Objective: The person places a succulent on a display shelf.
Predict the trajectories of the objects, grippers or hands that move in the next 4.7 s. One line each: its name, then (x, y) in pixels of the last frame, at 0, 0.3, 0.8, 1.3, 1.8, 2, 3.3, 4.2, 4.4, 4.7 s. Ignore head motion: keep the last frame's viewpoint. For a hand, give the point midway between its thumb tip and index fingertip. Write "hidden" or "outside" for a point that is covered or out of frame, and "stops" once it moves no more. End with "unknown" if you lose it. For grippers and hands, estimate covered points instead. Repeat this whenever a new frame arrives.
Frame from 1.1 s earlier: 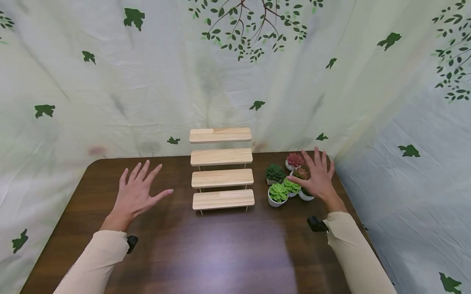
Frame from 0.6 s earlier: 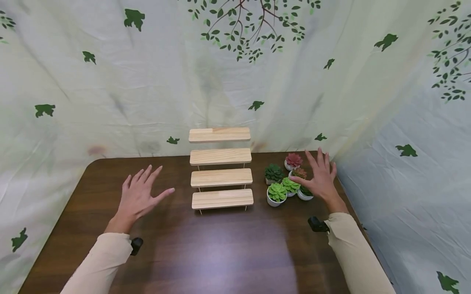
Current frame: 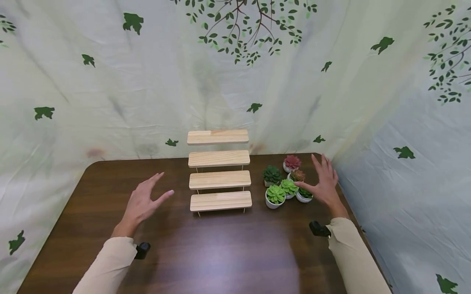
green succulent in round white pot: (305, 194) (305, 194) (305, 194) (305, 194) (305, 194) (305, 193) (305, 193) (309, 191) (312, 189) (313, 184)
left hand: (162, 182) (159, 180) (159, 183) (170, 191) (179, 197) (183, 199) (187, 202) stops
right hand: (297, 168) (302, 170) (304, 176) (304, 183) (300, 188) (299, 190) (297, 192) (302, 190) (304, 188) (305, 184)

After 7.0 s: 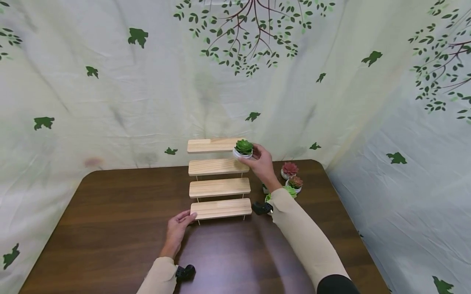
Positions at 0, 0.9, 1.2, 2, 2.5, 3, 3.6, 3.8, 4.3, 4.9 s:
green succulent in round white pot: (243, 149) (217, 142) (207, 141) (196, 138) stops
right hand: (236, 150) (210, 142) (201, 142) (189, 139) (192, 140) (214, 144) (242, 155) (251, 157) (269, 169) (287, 184)

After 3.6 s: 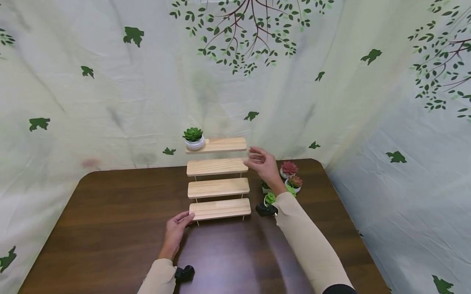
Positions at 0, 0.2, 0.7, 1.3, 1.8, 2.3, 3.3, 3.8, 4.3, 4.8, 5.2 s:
light green succulent in short white pot: (291, 190) (291, 190) (291, 190) (291, 190) (291, 190) (288, 195) (289, 195) (291, 189) (288, 178) (274, 169) (261, 157)
right hand: (241, 155) (249, 157) (268, 169) (286, 184) (286, 193) (282, 197) (281, 197) (284, 191) (281, 180) (267, 170) (255, 159)

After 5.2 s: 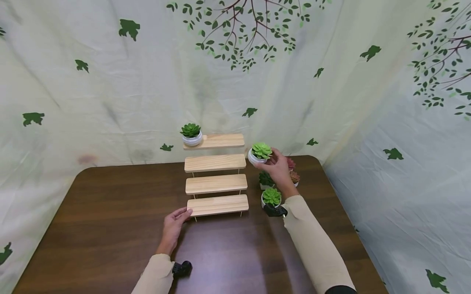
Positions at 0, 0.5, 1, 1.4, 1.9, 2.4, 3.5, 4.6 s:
light green succulent in short white pot: (260, 154) (241, 143) (225, 136) (218, 134) (215, 133) stops
right hand: (253, 156) (234, 145) (219, 138) (211, 136) (208, 135) (223, 139) (261, 169) (268, 198)

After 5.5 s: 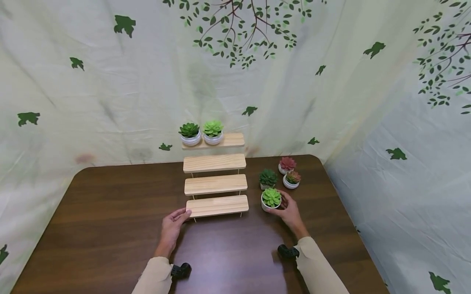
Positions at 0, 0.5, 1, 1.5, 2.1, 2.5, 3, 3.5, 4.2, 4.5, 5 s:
light green succulent in tall white pot: (271, 200) (272, 197) (271, 188) (267, 173) (255, 146) (245, 131) (235, 129) stops
right hand: (265, 200) (267, 197) (266, 186) (262, 171) (249, 144) (238, 130) (228, 127) (230, 128) (252, 147) (258, 158) (259, 170)

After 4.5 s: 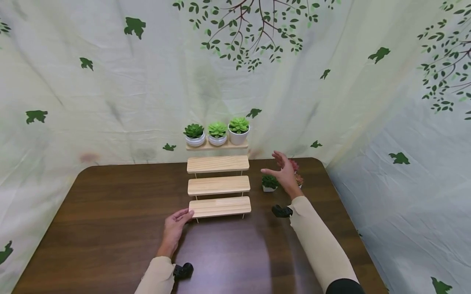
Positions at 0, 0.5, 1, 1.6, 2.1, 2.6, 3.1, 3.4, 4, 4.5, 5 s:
dark green succulent in square pot: (270, 182) (270, 182) (271, 182) (271, 184) (271, 185) (272, 179) (267, 168) (258, 163) (226, 157) (201, 156) (192, 159)
right hand: (261, 159) (262, 171) (262, 179) (265, 184) (265, 184) (266, 178) (261, 166) (252, 161) (222, 155) (198, 154) (191, 158)

